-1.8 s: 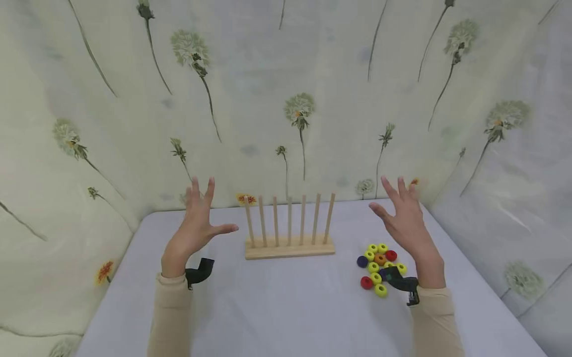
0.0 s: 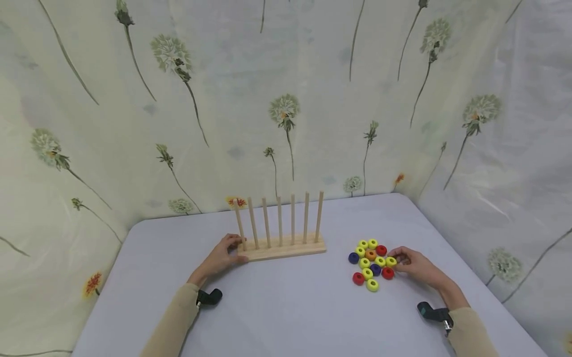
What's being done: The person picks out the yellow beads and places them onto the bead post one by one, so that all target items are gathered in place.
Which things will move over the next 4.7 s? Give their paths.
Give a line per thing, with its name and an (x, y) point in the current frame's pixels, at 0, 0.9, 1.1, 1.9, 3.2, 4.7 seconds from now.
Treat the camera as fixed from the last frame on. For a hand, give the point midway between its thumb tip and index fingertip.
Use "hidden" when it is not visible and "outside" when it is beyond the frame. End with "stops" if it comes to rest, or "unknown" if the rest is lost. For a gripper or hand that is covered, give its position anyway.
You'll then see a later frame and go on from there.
yellow bead: (391, 262) (391, 225) (371, 202) (328, 187) (317, 240) (317, 240)
right hand: (396, 259) (394, 222) (378, 202) (337, 188) (331, 193) (390, 257)

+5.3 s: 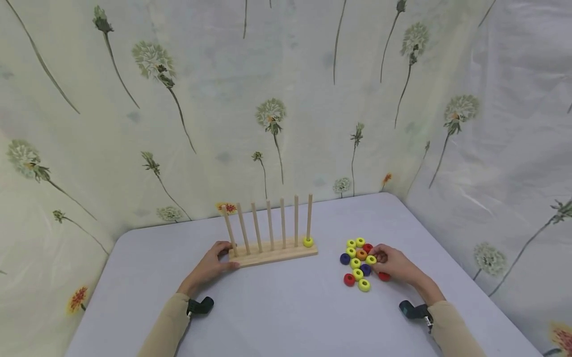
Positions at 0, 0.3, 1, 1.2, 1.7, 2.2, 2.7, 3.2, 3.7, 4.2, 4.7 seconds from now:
yellow bead: (371, 260) (371, 260) (365, 241) (354, 237) (335, 218) (317, 191) (311, 192) (307, 238) stops
right hand: (379, 259) (379, 258) (371, 240) (361, 236) (343, 218) (325, 191) (319, 193) (318, 195) (330, 202) (361, 243) (371, 275)

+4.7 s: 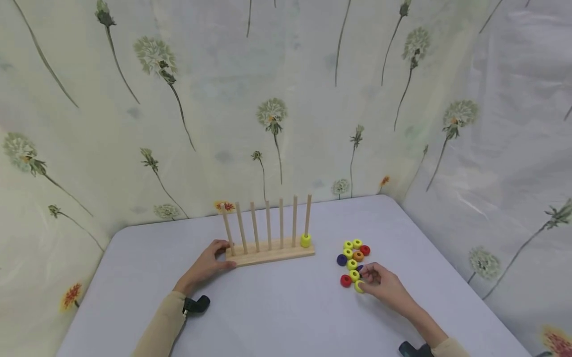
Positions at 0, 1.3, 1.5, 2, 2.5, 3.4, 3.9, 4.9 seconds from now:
yellow bead: (359, 287) (352, 273) (346, 257) (323, 216) (312, 191) (305, 234) stops
right hand: (367, 275) (359, 268) (353, 254) (333, 215) (323, 191) (318, 194) (322, 196) (366, 265)

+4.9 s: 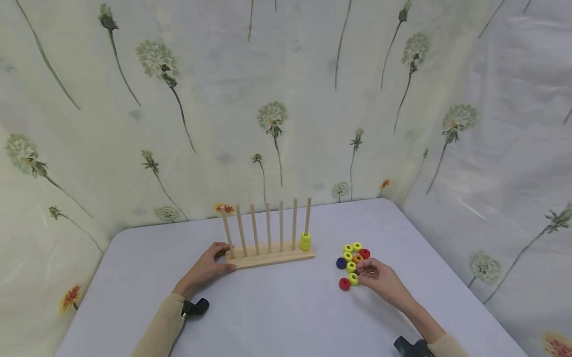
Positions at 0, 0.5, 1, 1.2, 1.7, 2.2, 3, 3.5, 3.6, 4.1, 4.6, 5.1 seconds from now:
yellow bead: (354, 279) (354, 279) (354, 277) (354, 277) (354, 278) (354, 267) (321, 200) (308, 192) (308, 192) (305, 231) stops
right hand: (366, 269) (365, 276) (364, 273) (363, 273) (362, 274) (363, 264) (329, 201) (319, 192) (319, 193) (318, 198) (323, 199) (349, 239)

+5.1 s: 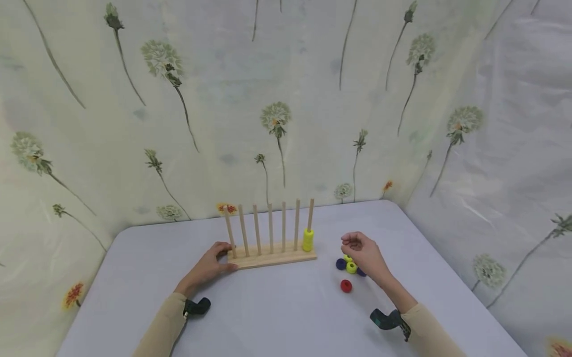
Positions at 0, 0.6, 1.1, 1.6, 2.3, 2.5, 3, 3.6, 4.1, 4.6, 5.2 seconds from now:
yellow bead: (351, 268) (351, 268) (350, 266) (351, 266) (352, 261) (349, 255) (334, 218) (316, 193) (312, 198) (309, 229) (309, 229)
right hand: (351, 241) (363, 269) (360, 262) (359, 263) (359, 259) (356, 253) (341, 218) (323, 194) (319, 197) (328, 197) (354, 232)

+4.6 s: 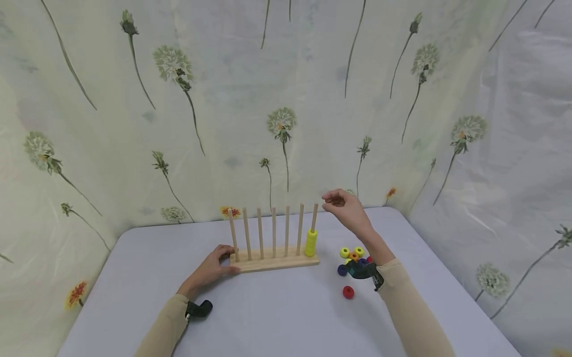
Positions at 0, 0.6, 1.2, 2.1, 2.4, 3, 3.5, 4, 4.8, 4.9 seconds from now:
yellow bead: (348, 262) (348, 262) (348, 262) (349, 262) (349, 262) (341, 235) (324, 200) (317, 199) (312, 228) (312, 228)
right hand: (332, 202) (358, 238) (363, 264) (358, 260) (359, 260) (351, 233) (334, 201) (326, 199) stops

